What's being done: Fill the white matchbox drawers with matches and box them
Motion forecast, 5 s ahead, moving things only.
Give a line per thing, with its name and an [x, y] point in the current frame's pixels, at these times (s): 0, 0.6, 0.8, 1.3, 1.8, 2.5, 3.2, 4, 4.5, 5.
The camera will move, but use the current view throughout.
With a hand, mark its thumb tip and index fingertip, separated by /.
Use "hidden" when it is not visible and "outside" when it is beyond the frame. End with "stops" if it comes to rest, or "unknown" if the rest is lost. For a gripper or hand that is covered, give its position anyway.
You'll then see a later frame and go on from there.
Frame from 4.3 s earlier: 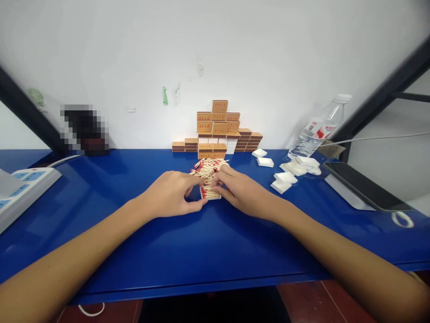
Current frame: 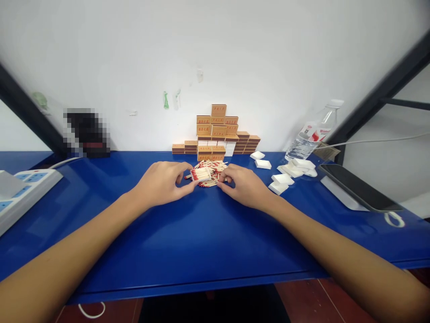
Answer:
white matchbox drawer full of matches: [201, 175] [206, 183] [206, 182] [206, 184] [208, 184] [210, 185] [212, 201] [208, 190] [203, 178] [205, 177]
orange-brown matchbox sleeve: [255, 137] [255, 137] [255, 137] [255, 137] [255, 137] [255, 137] [255, 137] [255, 137] [255, 127] [221, 172]
small bunch of red-tipped matches: hidden hidden [219, 175] [222, 167] [216, 170] [211, 180] hidden hidden hidden hidden
left hand: [194, 182]/[192, 174] [201, 189]/[199, 181] [200, 189]/[198, 180] [201, 191]/[198, 183] [202, 192]/[200, 182] [204, 193]/[202, 184] [206, 207]/[203, 201] [202, 199]/[200, 192] [199, 187]/[196, 180] [200, 186]/[200, 176]
right hand: [222, 183]/[223, 184] [217, 176]/[225, 181] [222, 176]/[226, 180] [227, 173]/[223, 168] [216, 170]/[217, 170] [214, 180]/[214, 182] [260, 155]/[260, 158] [255, 131]/[258, 136] [258, 127]/[261, 137] [224, 163]/[231, 175]

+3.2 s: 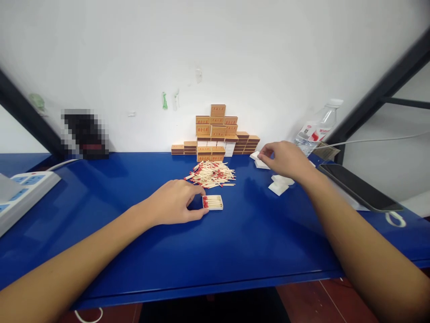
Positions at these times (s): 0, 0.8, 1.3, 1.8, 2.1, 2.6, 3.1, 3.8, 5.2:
white matchbox drawer full of matches: [212, 203] [208, 191] [203, 179] [204, 178] [205, 174] hidden hidden hidden hidden
orange-brown matchbox sleeve: [254, 137] [254, 137] [255, 128] [220, 173] [220, 169] [208, 179] [174, 148] [176, 144] [177, 143]
white matchbox drawer: [261, 164] [261, 164] [261, 164] [261, 164] [261, 164] [261, 164] [261, 164] [261, 164] [219, 204]
left hand: [206, 209]/[202, 203] [202, 201]/[199, 194] [199, 189]/[196, 182] [200, 188]/[199, 177] [202, 185]/[200, 172] [208, 194]/[204, 180] [175, 152]/[173, 148] [173, 147]/[171, 143] [212, 218]/[209, 191]
right hand: [259, 156]/[260, 159] [254, 132]/[257, 137] [257, 128]/[260, 138] [224, 165]/[231, 177] [225, 165]/[220, 164] [211, 186]/[205, 161] [232, 162]/[226, 160] [238, 155]/[235, 164] [219, 205]/[220, 207]

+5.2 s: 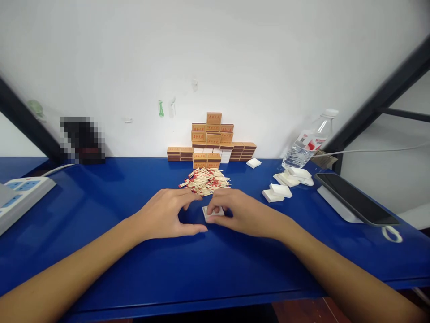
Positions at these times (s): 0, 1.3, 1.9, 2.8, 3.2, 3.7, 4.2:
small bunch of red-tipped matches: hidden [207, 194] [212, 191] [207, 213] [207, 213] hidden hidden
small bunch of red-tipped matches: hidden hidden hidden hidden hidden [210, 187] [217, 182]
left hand: [205, 227]/[204, 199] [200, 220]/[197, 211] [198, 216]/[194, 208] [199, 218]/[196, 209] stops
right hand: [213, 214]/[214, 217] [209, 196]/[210, 196] [212, 192]/[216, 195] [213, 198]/[213, 198] [213, 198]/[215, 201] [213, 188]/[215, 190] [217, 182]/[221, 185]

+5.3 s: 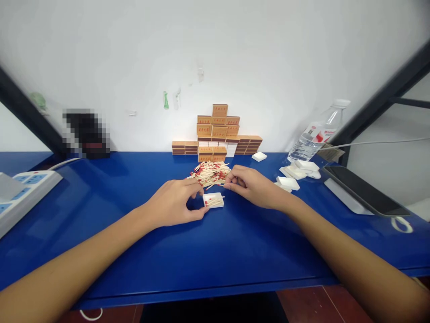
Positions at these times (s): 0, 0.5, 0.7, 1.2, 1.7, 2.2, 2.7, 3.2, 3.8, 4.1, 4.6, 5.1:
small bunch of red-tipped matches: hidden hidden [230, 173] [231, 170] [218, 197] hidden hidden hidden hidden hidden hidden hidden
red-tipped wooden match: hidden hidden hidden hidden hidden [218, 194] [218, 183] [218, 192] [214, 197] hidden hidden hidden
right hand: [224, 186]/[228, 190] [234, 174]/[231, 169] [230, 175]/[228, 173] [232, 171]/[233, 175] [223, 189]/[223, 191] [226, 197]/[224, 197] [221, 186]/[222, 183] [222, 193]/[226, 194] [218, 196]/[220, 199] [217, 196]/[218, 202] [218, 199]/[217, 202] [220, 200]/[224, 202]

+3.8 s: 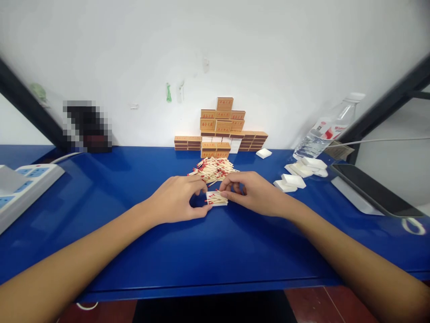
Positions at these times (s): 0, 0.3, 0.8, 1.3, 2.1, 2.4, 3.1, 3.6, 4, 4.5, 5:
right hand: [221, 193]/[223, 196] [220, 193]/[220, 199] [221, 196]/[220, 199] [223, 197]/[227, 200] [223, 197]/[224, 201] [223, 198]/[221, 199] [218, 202]/[220, 202] [225, 200]/[225, 203] [220, 203]/[220, 204] [227, 200]/[226, 203] [222, 200]/[223, 202]

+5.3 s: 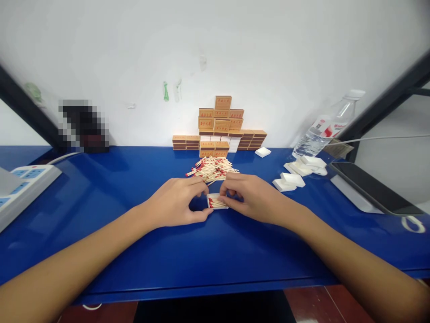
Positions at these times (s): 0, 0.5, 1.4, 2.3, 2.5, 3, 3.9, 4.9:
right hand: [221, 198]/[224, 201] [221, 200]/[221, 203] [218, 203]/[220, 207] [217, 213]/[218, 205] [218, 208]/[220, 205] [219, 199]/[220, 205] [214, 211]/[216, 206] [220, 183]/[225, 187]

